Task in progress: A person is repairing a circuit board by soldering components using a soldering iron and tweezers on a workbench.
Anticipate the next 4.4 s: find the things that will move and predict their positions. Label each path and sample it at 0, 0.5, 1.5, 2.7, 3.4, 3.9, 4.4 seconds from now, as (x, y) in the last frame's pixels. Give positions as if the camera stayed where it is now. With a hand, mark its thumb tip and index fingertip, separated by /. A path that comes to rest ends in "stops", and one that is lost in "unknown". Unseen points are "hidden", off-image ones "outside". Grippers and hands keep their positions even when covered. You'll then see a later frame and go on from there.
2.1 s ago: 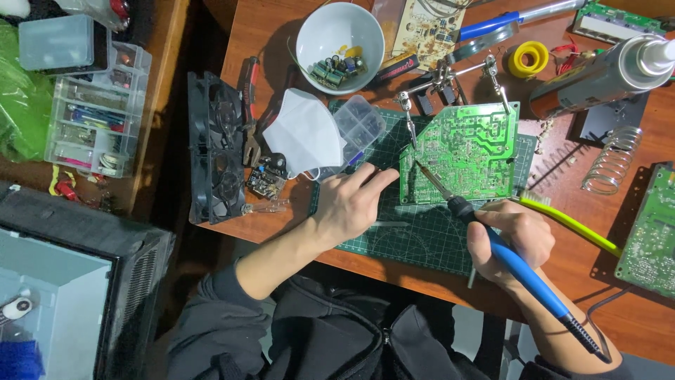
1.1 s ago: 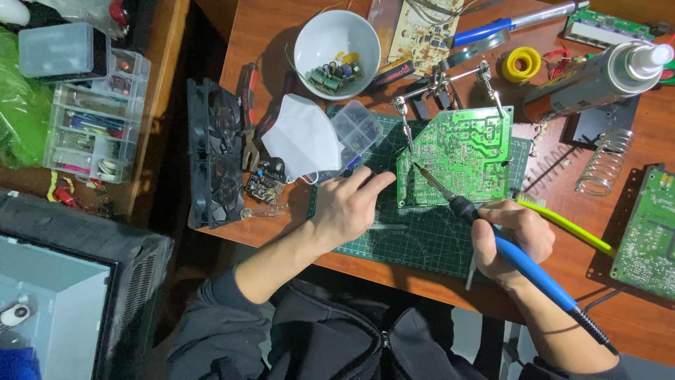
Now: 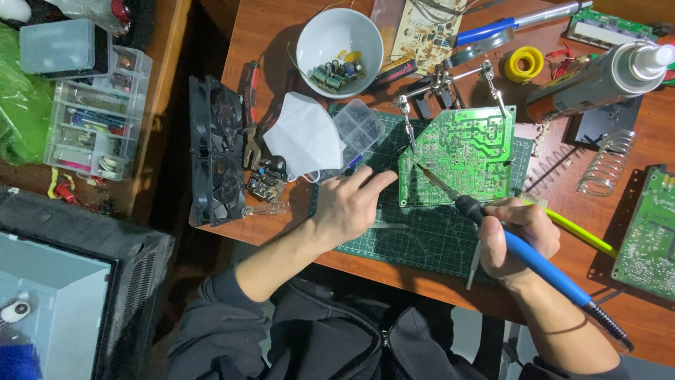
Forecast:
blue soldering iron: (514, 243) (513, 241) (547, 267) (536, 279) (535, 282) (540, 282) (534, 284)
black curved tweezers: (370, 178) (370, 179) (375, 187) (385, 194) (378, 188) (390, 178) (385, 174)
left hand: (371, 180)/(394, 174) (372, 181)/(394, 175) (412, 208)/(398, 188) (399, 202)/(380, 207) (402, 202)/(390, 192) (405, 202)/(412, 177) (406, 200)/(408, 172)
right hand: (490, 220)/(499, 221) (489, 218)/(498, 221) (528, 241)/(536, 248) (509, 245)/(511, 254) (517, 250)/(515, 255) (529, 255)/(523, 254) (520, 257)/(517, 258)

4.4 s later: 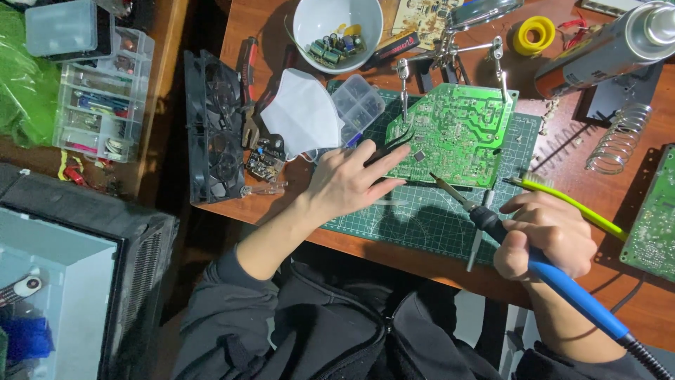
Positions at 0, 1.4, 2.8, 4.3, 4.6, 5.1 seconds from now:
blue soldering iron: (533, 261) (545, 269) (549, 267) (493, 245) (493, 247) (491, 256)
black curved tweezers: (384, 152) (425, 203) (416, 204) (368, 182) stops
left hand: (405, 179)/(407, 149) (424, 212)/(423, 201) (416, 206)/(398, 220) (368, 183)/(371, 174) stops
right hand: (518, 233)/(516, 236) (538, 287)/(577, 266) (534, 275)/(559, 237) (474, 224)/(476, 218) (473, 224)/(474, 221) (471, 231)/(468, 228)

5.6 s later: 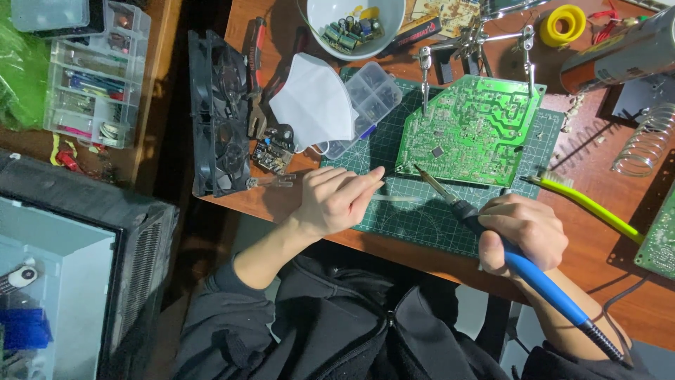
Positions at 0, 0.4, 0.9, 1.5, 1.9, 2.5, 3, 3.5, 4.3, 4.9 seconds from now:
black curved tweezers: (381, 179) (382, 179) (381, 179) (379, 180) (358, 185) (357, 181) (358, 180) (357, 181) (361, 183) (362, 183)

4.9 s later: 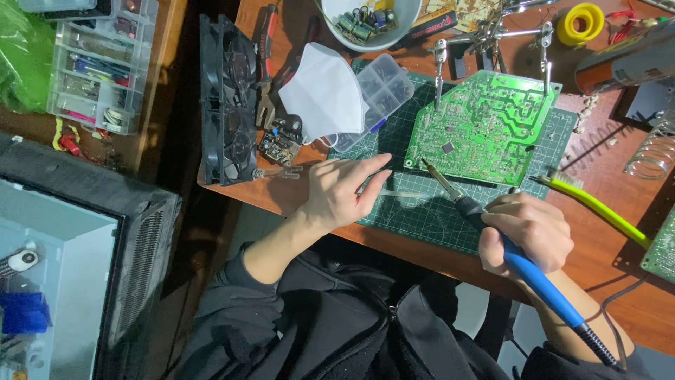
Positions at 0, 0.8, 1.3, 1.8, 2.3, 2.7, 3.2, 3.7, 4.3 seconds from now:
black curved tweezers: (371, 177) (372, 177) (373, 177) (372, 175) (379, 166) (397, 173) stops
left hand: (387, 170)/(388, 156) (387, 170)/(388, 156) (388, 170)/(389, 156) (387, 170)/(383, 163) (381, 169)/(388, 165) (393, 182)/(393, 171) (388, 183)/(398, 161) (390, 184)/(399, 163) (391, 185)/(397, 166)

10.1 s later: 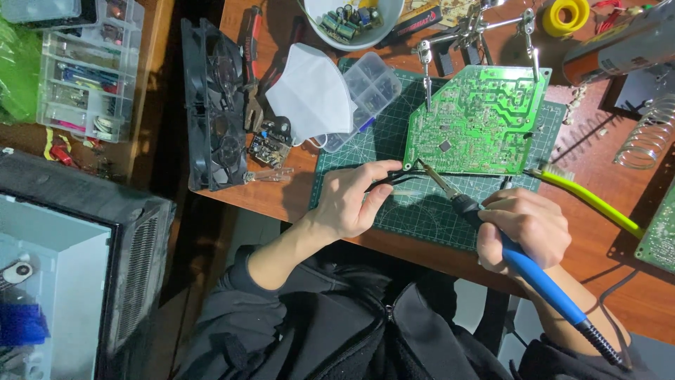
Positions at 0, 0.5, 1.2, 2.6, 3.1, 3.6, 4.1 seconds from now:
blue soldering iron: (507, 249) (506, 247) (515, 250) (515, 247) (523, 253) (554, 242) (577, 289)
left hand: (388, 187)/(389, 174) (388, 186)/(388, 175) (389, 187)/(387, 177) (387, 188)/(387, 177) (389, 188)/(389, 177) (387, 187)/(388, 177) (429, 232)/(418, 225)
right hand: (486, 221)/(484, 222) (485, 220)/(484, 221) (494, 224)/(492, 224) (494, 221)/(494, 225) (500, 225)/(498, 226) (550, 222)/(548, 216) (581, 279)/(552, 253)

